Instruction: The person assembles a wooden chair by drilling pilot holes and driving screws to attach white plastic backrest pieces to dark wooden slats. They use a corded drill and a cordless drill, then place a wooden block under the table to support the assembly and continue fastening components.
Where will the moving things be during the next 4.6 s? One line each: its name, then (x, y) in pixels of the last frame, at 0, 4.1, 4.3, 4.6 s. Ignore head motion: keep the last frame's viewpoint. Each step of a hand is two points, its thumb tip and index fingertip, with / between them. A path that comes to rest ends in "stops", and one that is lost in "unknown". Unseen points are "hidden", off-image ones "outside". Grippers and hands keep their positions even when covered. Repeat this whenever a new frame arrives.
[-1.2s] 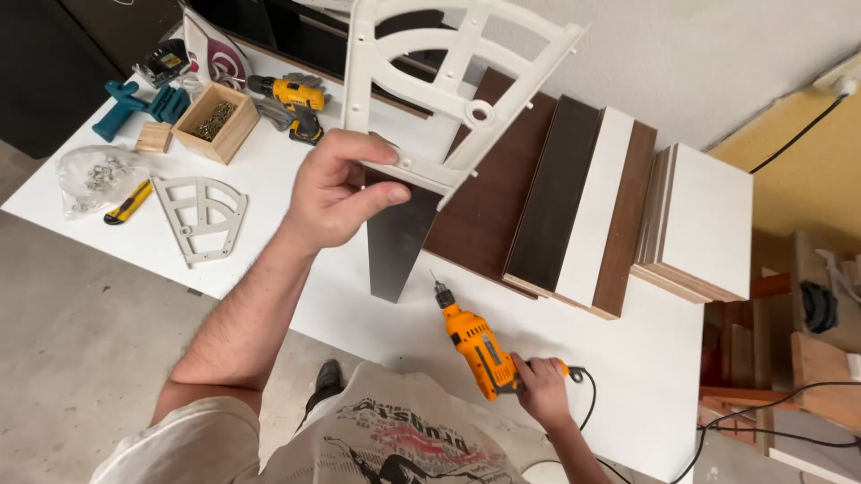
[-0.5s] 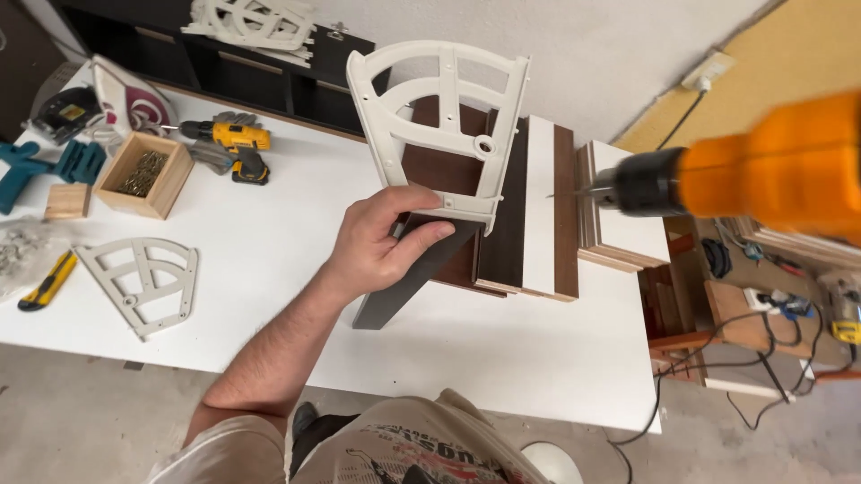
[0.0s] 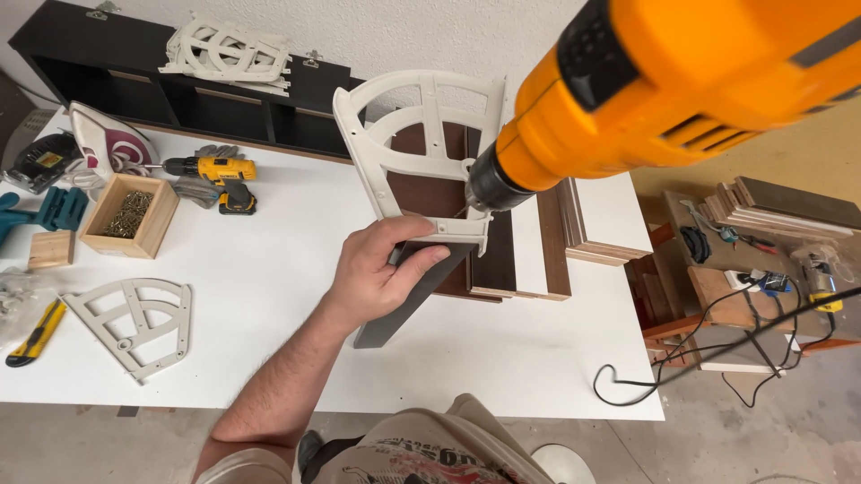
long dark wooden slat: (401, 302) (416, 308) stops
orange corded drill: (659, 87) hidden hidden (642, 329)
left hand: (439, 249)/(430, 229) (436, 254)/(425, 232) (426, 251)/(413, 227) (420, 254)/(400, 231)

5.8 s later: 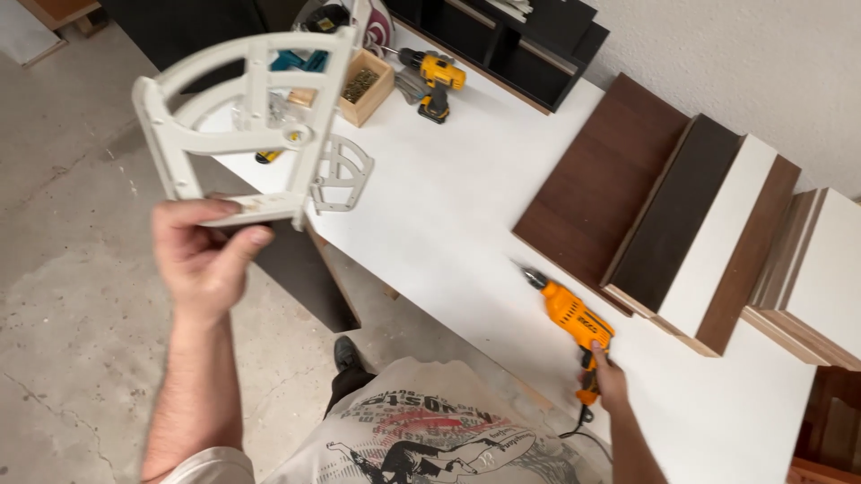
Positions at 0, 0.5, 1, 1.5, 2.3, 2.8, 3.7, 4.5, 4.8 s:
white plastic fan-shaped bracket: (249, 128) (181, 128) (188, 90) (203, 65) (202, 80) (153, 54) (280, 86) (283, 108) (302, 101)
long dark wooden slat: (303, 273) (212, 245) (213, 187) (198, 143) (180, 170) (122, 121) (243, 181) (287, 195) (285, 186)
yellow cordless drill: (437, 75) (437, 75) (437, 75) (437, 75) (437, 75) (437, 75) (437, 75) (436, 89) (487, 99)
small metal screw: hidden hidden hidden hidden (139, 113) (68, 97) hidden (286, 156) (287, 168)
left hand: (262, 236)/(222, 216) (209, 215)/(186, 196) (211, 171)/(192, 154) (209, 128)/(194, 112) (200, 162)/(189, 142) (132, 151)/(121, 131) (262, 168)/(260, 153) (286, 179)/(271, 161) (298, 167)/(288, 149)
right hand: (594, 342)/(587, 361) (546, 287)/(554, 290) (358, 101)/(359, 103) (357, 96)/(358, 95) (156, 111)/(140, 110) (76, 96)/(72, 109) (243, 149)/(270, 139) (423, 99)/(435, 95) (468, 104)/(463, 121)

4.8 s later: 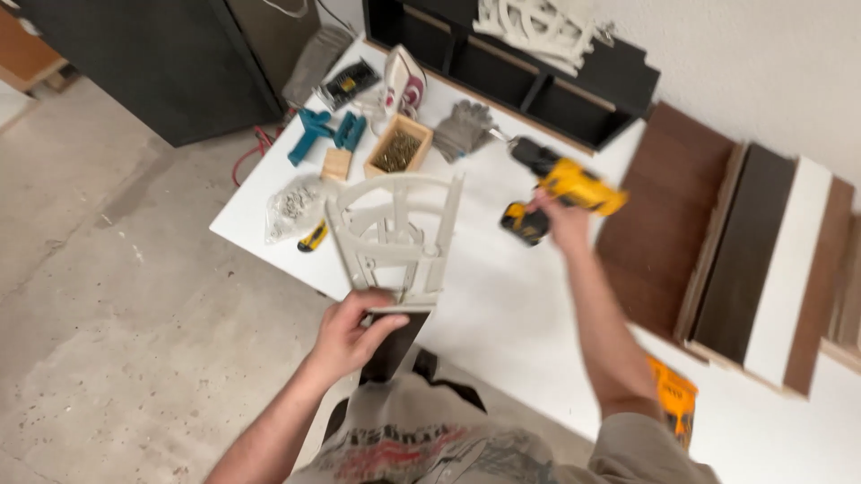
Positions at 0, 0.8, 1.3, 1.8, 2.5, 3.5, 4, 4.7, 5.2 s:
white plastic fan-shaped bracket: (394, 242) (436, 325) (449, 329) (460, 324) (463, 339) (472, 354) (472, 358) (424, 319) (232, 323)
long dark wooden slat: (393, 347) (399, 437) (417, 441) (441, 434) (444, 449) (453, 464) (453, 466) (396, 441) (317, 428)
yellow cordless drill: (568, 186) (644, 379) (626, 401) (601, 401) (592, 440) outside outside (770, 406) (483, 244)
small metal screw: (384, 316) (425, 399) (438, 405) (457, 401) (458, 417) (460, 437) hidden hidden hidden
left hand: (400, 319)/(387, 302) (410, 421)/(407, 402) (432, 425)/(428, 405) (448, 424)/(442, 401) (452, 441)/(445, 416) (452, 452)/(445, 434) (456, 454)/(448, 437) (419, 412)/(426, 394) (287, 410)/(273, 403)
right hand: (537, 183)/(530, 197) (642, 397)/(638, 381) (595, 435)/(567, 386) (584, 456)/(556, 396) (581, 476)/(549, 422) outside/(546, 455) outside/(551, 454) (650, 365)/(636, 323) (466, 242)/(467, 241)

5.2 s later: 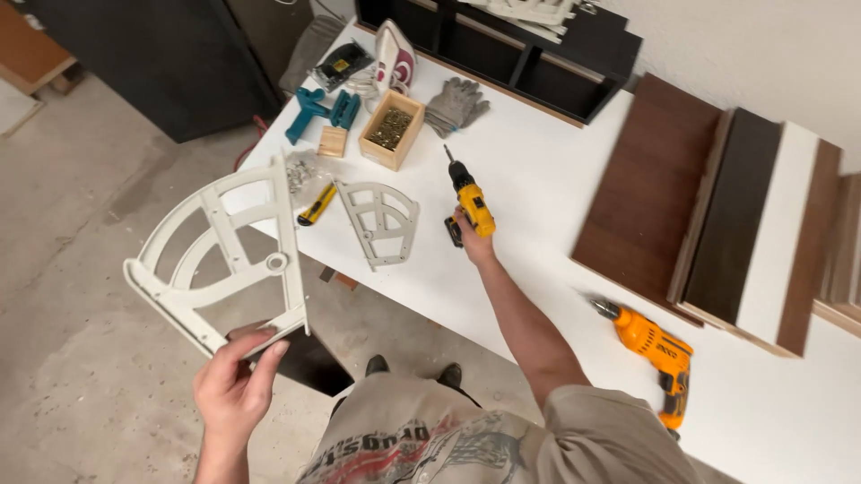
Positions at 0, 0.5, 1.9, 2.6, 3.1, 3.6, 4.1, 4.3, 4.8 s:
white plastic fan-shaped bracket: (226, 262) (169, 261) (672, 118) (578, 217) (490, 263) (472, 303) (478, 307) (475, 307) (509, 326)
long dark wooden slat: (309, 363) (280, 357) (473, 283) (378, 270) (408, 263) (549, 252) (557, 280) (559, 281) (372, 209)
yellow cordless drill: (471, 206) (442, 161) (439, 171) stops
left hand: (280, 346)/(267, 338) (254, 350)/(218, 329) (323, 356)/(351, 305) (291, 282)/(271, 279) (437, 300)/(437, 278) (547, 287)/(546, 261) (542, 307)/(546, 276) (540, 302)/(542, 280) (322, 179)/(351, 184)
right hand: (457, 211)/(458, 210) (438, 193)/(469, 176) (547, 279)/(503, 228) (517, 263)/(476, 266) (499, 289)/(450, 288) (500, 308)/(458, 307) (473, 350)/(471, 352) (483, 340)/(481, 352) (510, 356)/(490, 349)

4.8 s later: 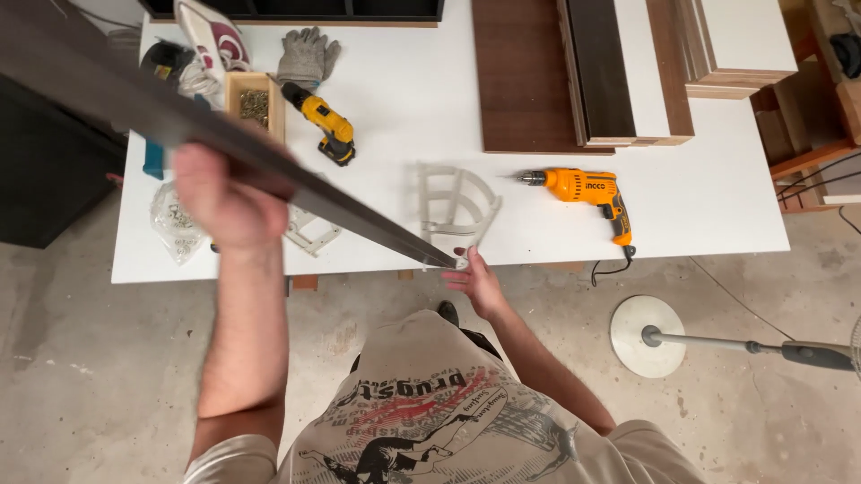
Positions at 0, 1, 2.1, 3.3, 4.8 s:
white plastic fan-shaped bracket: (455, 211) (467, 144) (459, 129) hidden hidden
long dark wooden slat: (269, 168) (339, 226) (348, 216) stops
left hand: (182, 139)/(220, 136) (281, 227)/(287, 240) (337, 287)/(336, 289) outside outside
right hand: (475, 247)/(458, 253) (464, 182)/(473, 188) (417, 230)/(413, 237) outside outside

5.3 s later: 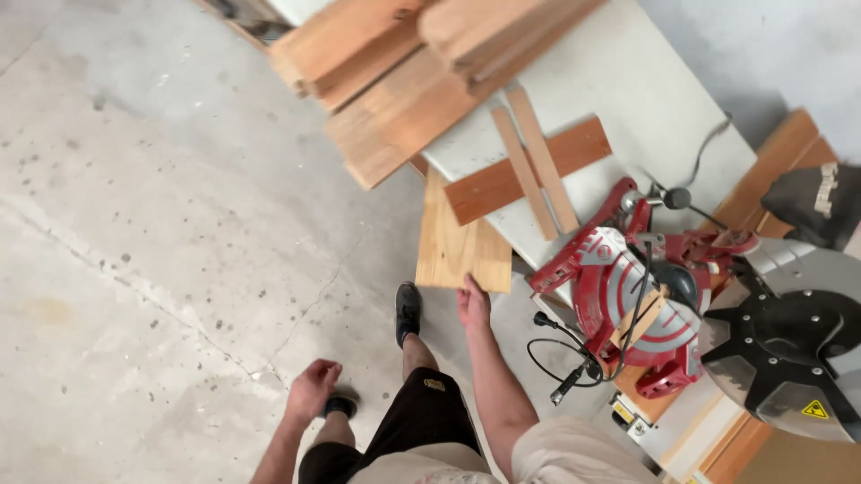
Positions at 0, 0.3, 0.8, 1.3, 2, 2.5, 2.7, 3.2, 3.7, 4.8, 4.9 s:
small light wooden stool: (461, 242) (284, 334) outside outside outside outside outside outside outside stops
left hand: (337, 364)/(337, 369) (264, 380)/(264, 375) outside outside outside outside outside outside outside unknown
right hand: (465, 275)/(473, 268) (366, 312)/(374, 295) outside outside outside outside outside outside outside outside outside

